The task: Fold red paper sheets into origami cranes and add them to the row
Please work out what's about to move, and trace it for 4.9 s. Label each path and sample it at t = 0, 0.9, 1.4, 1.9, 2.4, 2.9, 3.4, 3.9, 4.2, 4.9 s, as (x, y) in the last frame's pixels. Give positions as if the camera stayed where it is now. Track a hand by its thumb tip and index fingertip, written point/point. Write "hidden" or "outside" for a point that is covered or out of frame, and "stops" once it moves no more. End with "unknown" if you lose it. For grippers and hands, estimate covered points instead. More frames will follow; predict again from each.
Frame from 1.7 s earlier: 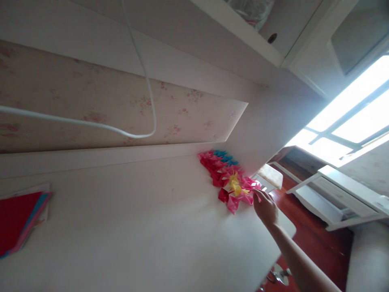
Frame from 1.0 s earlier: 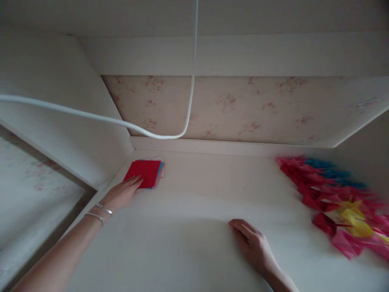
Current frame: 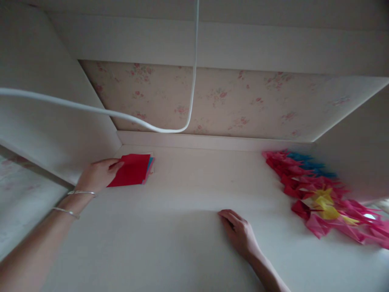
red paper sheet: (154, 178) (204, 201) (200, 204) (202, 199) (205, 198) (206, 210) (204, 216) (204, 222) (204, 224) (204, 225)
right hand: (223, 217)/(217, 216) (225, 201)/(222, 194) (224, 211)/(217, 202) (225, 208)/(220, 200) (225, 205)/(219, 205) (223, 205)/(225, 196) (219, 207)/(218, 198) (216, 209)/(215, 201) (218, 208)/(216, 197) (217, 207)/(214, 205)

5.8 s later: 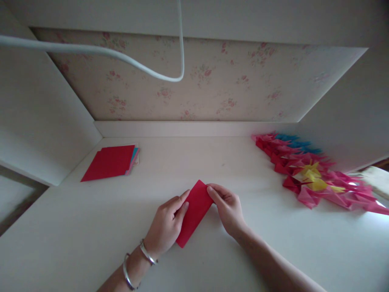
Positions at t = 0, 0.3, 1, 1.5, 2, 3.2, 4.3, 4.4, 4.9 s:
red paper sheet: (194, 212) (192, 208) (191, 205) (193, 206) (193, 204) (188, 200) (186, 197) stops
left hand: (188, 203)/(193, 190) (185, 201)/(189, 187) (182, 200)/(186, 185) (184, 201)/(189, 186) (184, 200)/(189, 188) (179, 196)/(180, 184) (175, 195)/(176, 182) stops
right hand: (208, 187)/(203, 188) (210, 185)/(203, 186) (205, 189)/(197, 196) (209, 182)/(203, 191) (208, 184)/(200, 193) (196, 196)/(192, 209) (183, 219)/(184, 229) (181, 223)/(183, 232) (181, 228)/(188, 239)

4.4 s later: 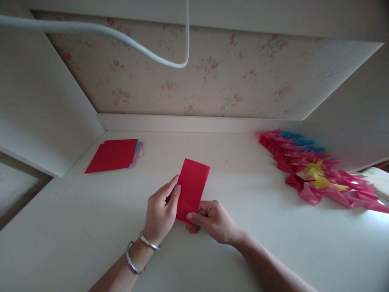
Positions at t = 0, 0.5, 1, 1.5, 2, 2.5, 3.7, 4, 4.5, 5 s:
red paper sheet: (191, 190) (191, 189) (196, 200) (196, 195) (195, 197) (197, 188) (189, 200) (190, 200) (190, 207) (191, 208)
left hand: (179, 187)/(180, 175) (179, 187)/(178, 173) (187, 192)/(191, 181) (184, 190)/(186, 182) (184, 194)/(189, 186) (191, 204)/(197, 202) (186, 189)/(189, 185) (186, 188)/(187, 188) stops
right hand: (187, 214)/(188, 223) (186, 219)/(192, 230) (200, 191)/(210, 216) (218, 178)/(210, 187) (202, 202)/(198, 192) (204, 205)/(200, 202) (198, 204)/(199, 208) (201, 197)/(202, 201) (200, 196)/(199, 198) (202, 192)/(198, 193)

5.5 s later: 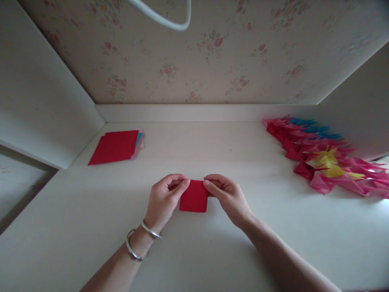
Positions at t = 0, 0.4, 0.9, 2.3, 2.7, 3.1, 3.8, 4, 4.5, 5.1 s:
red paper sheet: (194, 196) (197, 192) (200, 193) (192, 192) (191, 197) (190, 196) (194, 195) (191, 195) (188, 190) (191, 199)
left hand: (190, 180)/(188, 180) (189, 180)/(186, 180) (190, 182)/(192, 179) (189, 185)/(191, 181) (188, 186)/(191, 184) (186, 181)/(186, 179) (187, 179)/(185, 177) (185, 177)/(183, 176) (180, 174)/(178, 173) (186, 178)/(184, 173)
right hand: (204, 181)/(203, 180) (205, 181)/(198, 182) (208, 177)/(200, 181) (204, 187)/(203, 184) (201, 193)/(203, 195) (204, 186)/(205, 182) (205, 181)/(200, 191) (201, 185)/(197, 194) (198, 190)/(198, 200) (203, 201)/(206, 210)

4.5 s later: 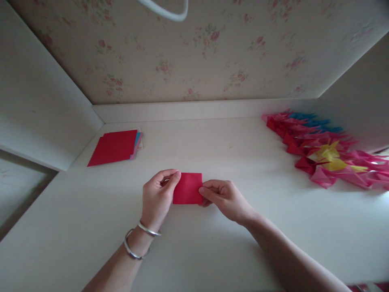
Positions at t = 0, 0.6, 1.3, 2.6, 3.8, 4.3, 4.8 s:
red paper sheet: (188, 188) (191, 197) (196, 201) (208, 178) (189, 171) (189, 168) (188, 164)
left hand: (180, 172)/(178, 171) (185, 176)/(183, 171) (191, 185)/(191, 191) (192, 181)/(196, 175) (188, 179)/(186, 169) (196, 190)/(197, 184) (191, 184)/(193, 183)
right hand: (198, 188)/(198, 198) (204, 199)/(207, 207) (207, 184)/(211, 197) (212, 180)/(206, 164) (206, 197)/(199, 186) (210, 184)/(207, 189) (209, 182)/(207, 185)

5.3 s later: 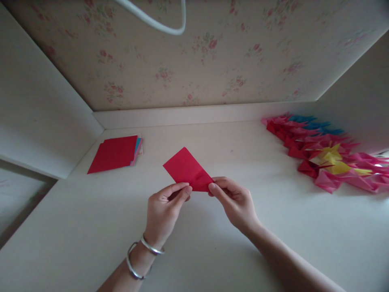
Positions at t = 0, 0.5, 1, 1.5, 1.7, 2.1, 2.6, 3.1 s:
left hand: (190, 188)/(188, 184) (192, 188)/(185, 180) (196, 193)/(189, 178) (192, 189)/(188, 177) (192, 190)/(187, 179) (189, 187)/(183, 175) (190, 186)/(179, 170) (195, 189)/(195, 189)
right hand: (211, 186)/(208, 192) (211, 186)/(211, 191) (213, 184)/(213, 190) (212, 187)/(213, 195) (212, 188)/(214, 198) (210, 191)/(220, 202) (211, 189)/(215, 190) (212, 188)/(215, 189)

